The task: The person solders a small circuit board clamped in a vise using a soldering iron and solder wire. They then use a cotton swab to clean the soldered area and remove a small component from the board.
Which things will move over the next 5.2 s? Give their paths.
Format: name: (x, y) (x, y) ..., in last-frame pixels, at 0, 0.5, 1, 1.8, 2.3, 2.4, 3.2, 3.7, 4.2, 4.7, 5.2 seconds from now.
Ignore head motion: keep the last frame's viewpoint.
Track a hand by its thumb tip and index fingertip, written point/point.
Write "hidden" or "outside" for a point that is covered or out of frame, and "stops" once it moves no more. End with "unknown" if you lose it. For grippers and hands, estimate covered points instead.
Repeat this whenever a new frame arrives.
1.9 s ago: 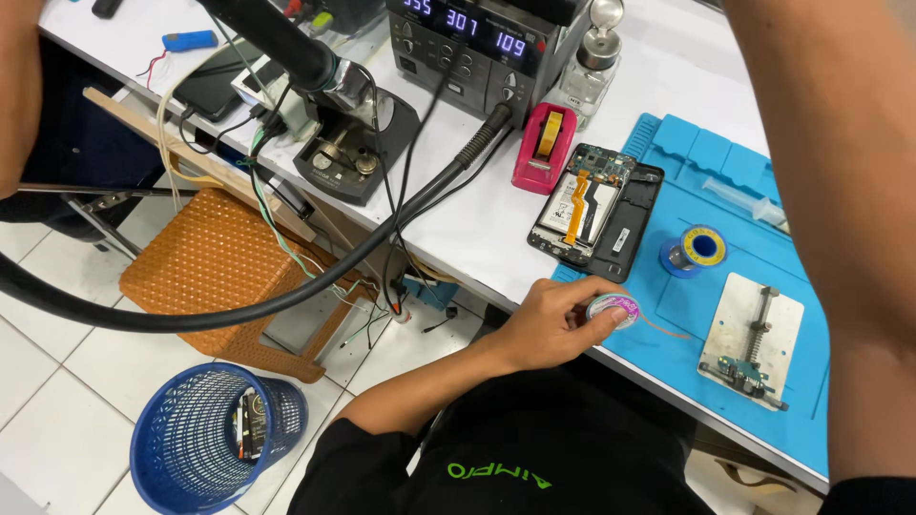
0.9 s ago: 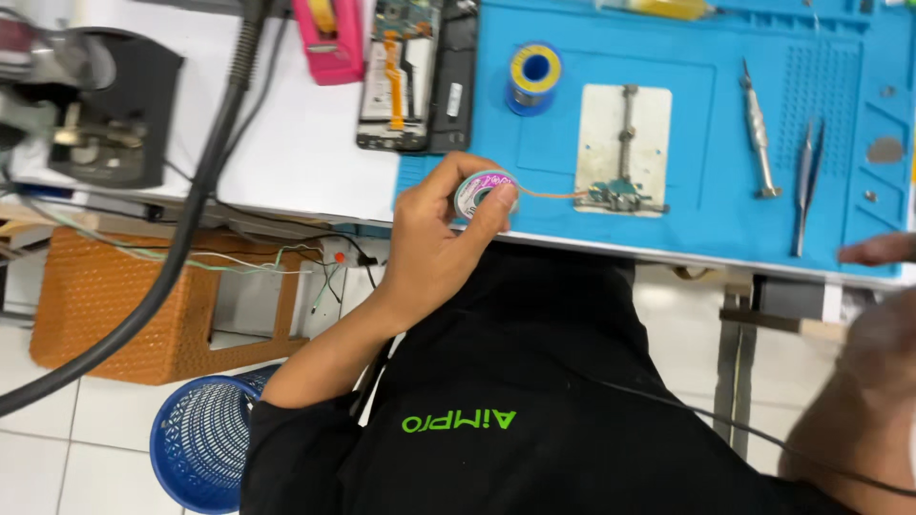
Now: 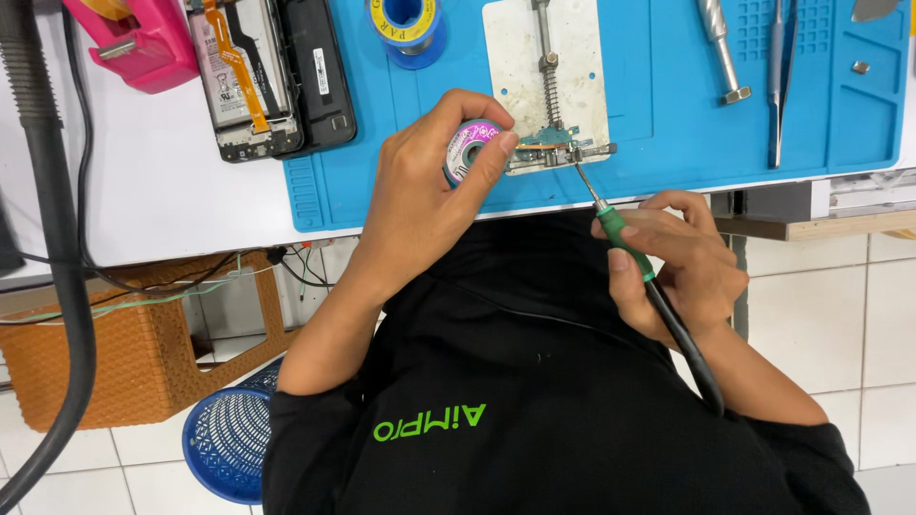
small spool of copper desoldering wick: (474, 153) (474, 150) (478, 151) (448, 166) hidden hidden hidden (474, 229) (457, 191) (458, 147) (497, 183)
soldering iron with green grip: (640, 267) (641, 261) (653, 252) (751, 217) (732, 204) (729, 203) (721, 202) (747, 212) (783, 199) (724, 209) (711, 169)
left hand: (511, 137)/(507, 130) (511, 135)/(506, 126) (514, 140)/(507, 132) (483, 154)/(472, 137) (515, 211)/(497, 206) (515, 210)/(499, 205) (513, 196)/(500, 190) (526, 206)/(512, 195) (495, 166)/(494, 159) (482, 139)/(482, 143) (565, 208)/(553, 208)
right hand: (616, 250)/(626, 237) (617, 240)/(626, 227) (630, 232)/(641, 220) (705, 238)/(700, 196) (584, 185)/(697, 175) (584, 182)/(693, 178) (586, 184)/(685, 179) (602, 189)/(717, 204) (818, 209)/(771, 122) (706, 189)/(730, 167) (600, 157)/(668, 171)

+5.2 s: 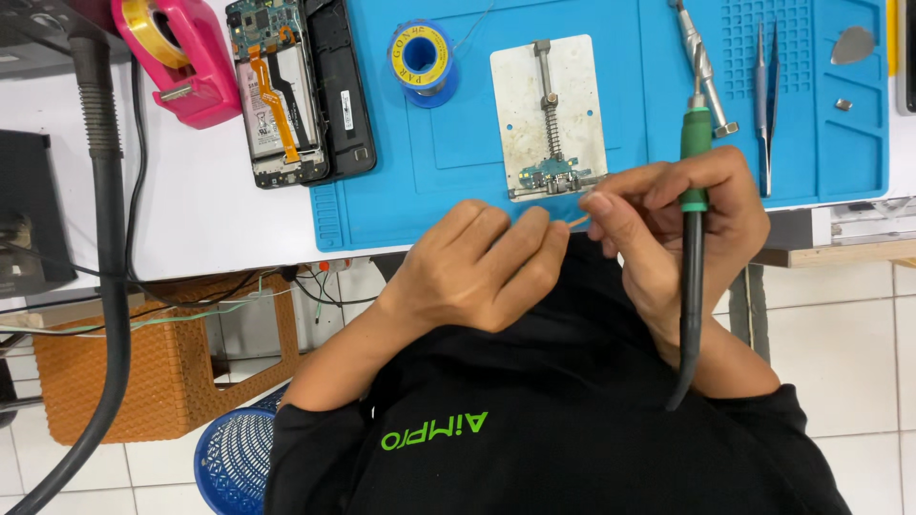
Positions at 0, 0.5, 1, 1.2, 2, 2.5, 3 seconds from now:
small spool of copper desoldering wick: (501, 209) (538, 242) (489, 264) (495, 266) (476, 248) hidden hidden
soldering iron with green grip: (694, 197) (739, 201) (721, 232) (720, 222) (720, 211) (685, 258) (664, 275)
left hand: (561, 231)/(551, 231) (551, 217)/(548, 195) (528, 266)/(527, 276) (529, 270)/(552, 257) (517, 224)/(513, 233) (503, 200)/(481, 229) (453, 186)/(482, 202)
right hand: (594, 186)/(655, 199) (627, 175)/(697, 202) (613, 208)/(687, 236) (611, 201)/(677, 229) (644, 188)/(680, 199) (665, 249)/(684, 225) (621, 245)/(639, 238)

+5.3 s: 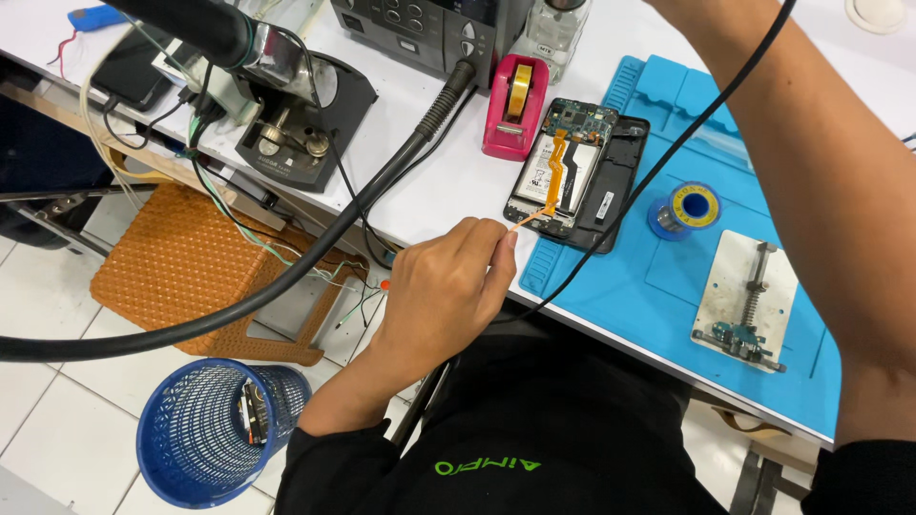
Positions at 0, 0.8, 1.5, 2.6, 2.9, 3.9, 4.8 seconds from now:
soldering iron with green grip: hidden hidden outside (801, 473) (796, 467) stops
left hand: (510, 234)/(501, 250) (523, 238)/(516, 250) (681, 308)/(664, 302) (732, 320)/(729, 325) (736, 323)/(732, 325) (739, 323)/(732, 325) (739, 332)/(740, 319)

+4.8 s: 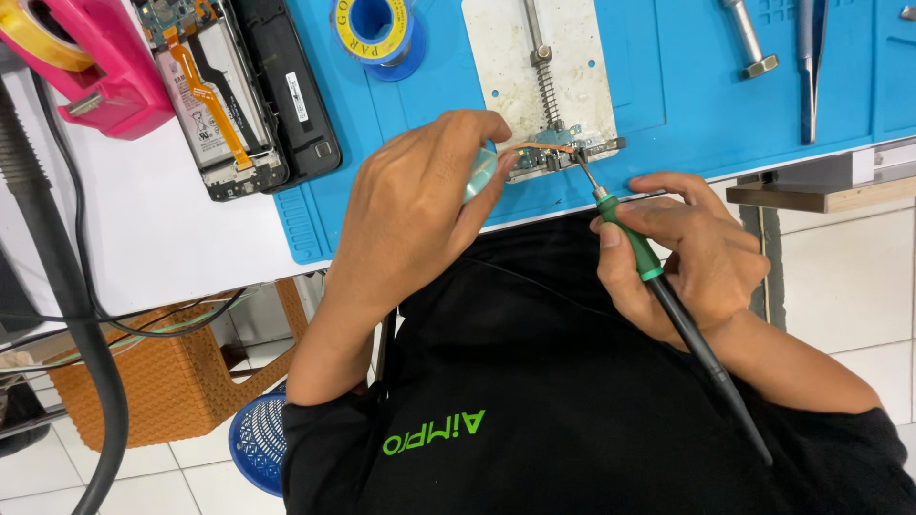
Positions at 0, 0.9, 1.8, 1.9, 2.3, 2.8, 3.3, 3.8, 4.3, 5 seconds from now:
small spool of copper desoldering wick: (481, 173) (475, 160) (472, 163) (472, 163) (473, 163) (472, 162) (472, 159) (470, 154) (491, 134) (499, 125)
left hand: (510, 154)/(497, 141) (504, 146)/(480, 139) (503, 149)/(479, 140) (503, 149)/(479, 140) (503, 150)/(479, 139) (503, 150)/(479, 139) (503, 144)/(478, 137) (503, 147)/(486, 131) (506, 120)/(495, 117) (512, 105)/(504, 106)

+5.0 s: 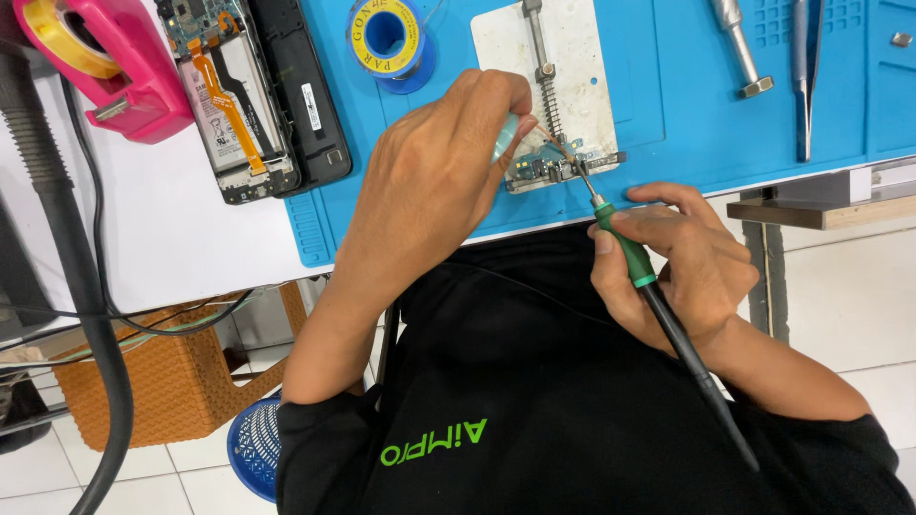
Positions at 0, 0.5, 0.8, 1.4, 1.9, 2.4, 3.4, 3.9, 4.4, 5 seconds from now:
small spool of copper desoldering wick: (505, 136) (503, 134) (500, 136) (490, 147) (485, 151) (481, 154) (477, 158) stops
left hand: (518, 118)/(511, 119) (520, 115)/(508, 115) (520, 117)/(507, 115) (511, 129)/(499, 124) (509, 135)/(496, 128) (504, 135)/(493, 130) (499, 139)/(489, 135) (499, 142)/(487, 138) (497, 141)/(485, 138) (493, 147)/(485, 135)

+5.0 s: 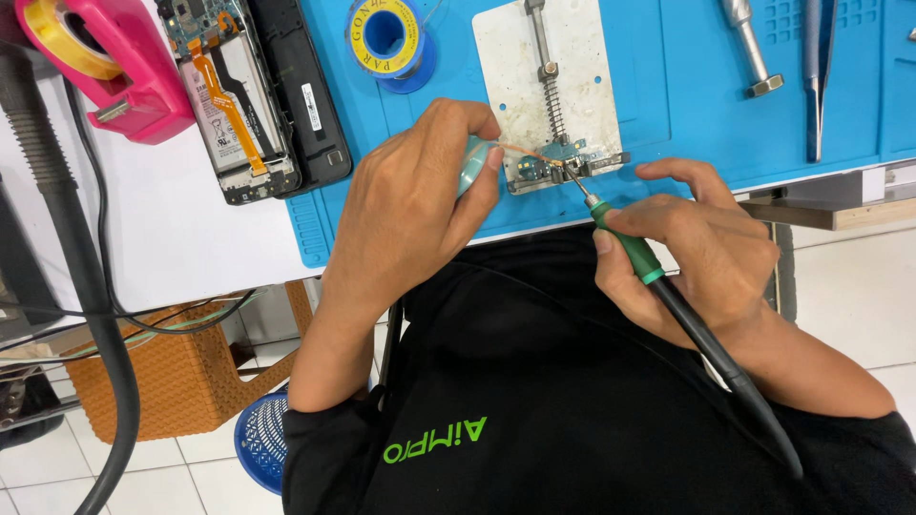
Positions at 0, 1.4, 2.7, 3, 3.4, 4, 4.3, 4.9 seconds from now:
small spool of copper desoldering wick: (474, 163) (482, 153) (490, 149) (492, 153) (484, 148) stops
soldering iron with green grip: (648, 266) (645, 272) (644, 275) (644, 275) (645, 275) (664, 259) (666, 255) (670, 250)
left hand: (492, 150)/(485, 138) (498, 144)/(496, 132) (511, 137)/(518, 129) (511, 140)/(520, 133) (507, 131)/(512, 127) (499, 125)/(503, 122) stops

